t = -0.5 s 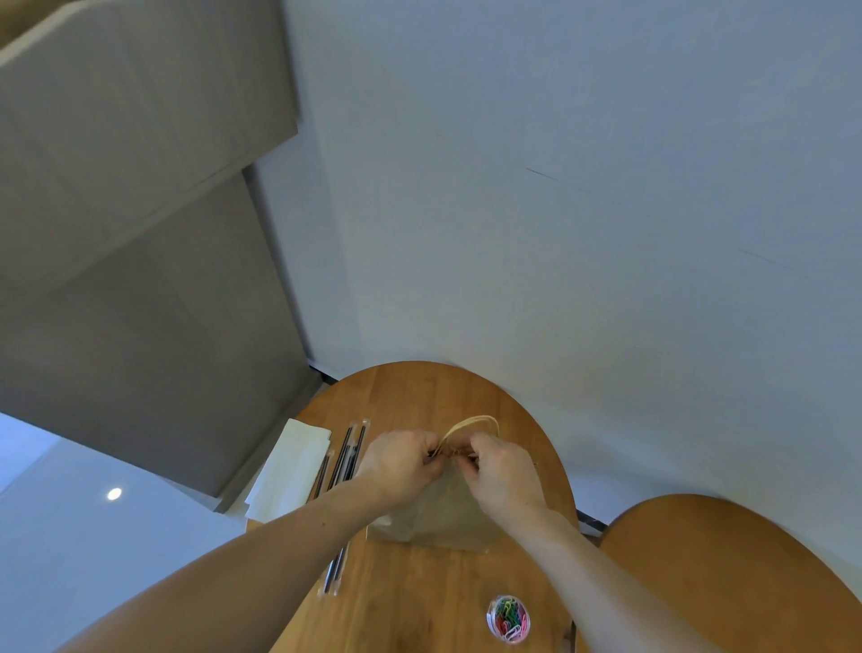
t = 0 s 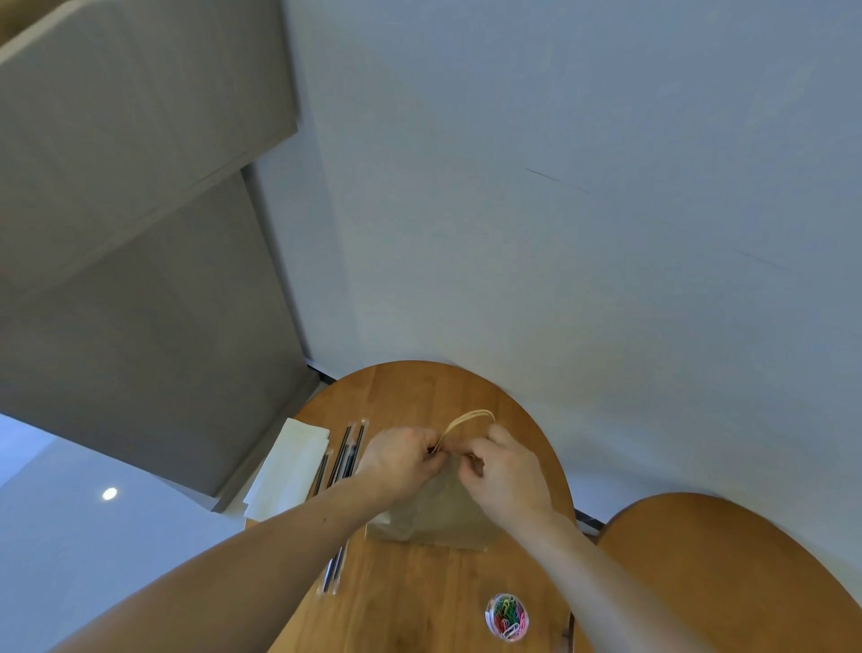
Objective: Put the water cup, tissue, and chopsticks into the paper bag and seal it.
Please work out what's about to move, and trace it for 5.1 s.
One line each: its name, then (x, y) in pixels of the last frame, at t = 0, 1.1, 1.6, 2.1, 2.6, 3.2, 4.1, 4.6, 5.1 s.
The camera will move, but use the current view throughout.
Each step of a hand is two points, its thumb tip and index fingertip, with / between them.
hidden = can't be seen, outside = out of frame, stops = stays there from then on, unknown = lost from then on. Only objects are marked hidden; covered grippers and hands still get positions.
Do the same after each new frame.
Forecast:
brown paper bag: (438, 499) (436, 501) (439, 499) (435, 502) (447, 504) (408, 488) hidden outside outside
yellow paper clip: hidden hidden hidden hidden (449, 465) (405, 414) hidden outside outside
left hand: (441, 451)/(437, 464) (438, 451)/(430, 467) (444, 451)/(433, 468) (443, 454)/(436, 459) (380, 481)/(387, 475) (313, 451)/(325, 453) unknown
right hand: (461, 455)/(456, 451) (451, 446)/(450, 443) (451, 452)/(451, 452) (451, 460)/(452, 453) (509, 494)/(514, 463) (489, 433)/(490, 436) unknown

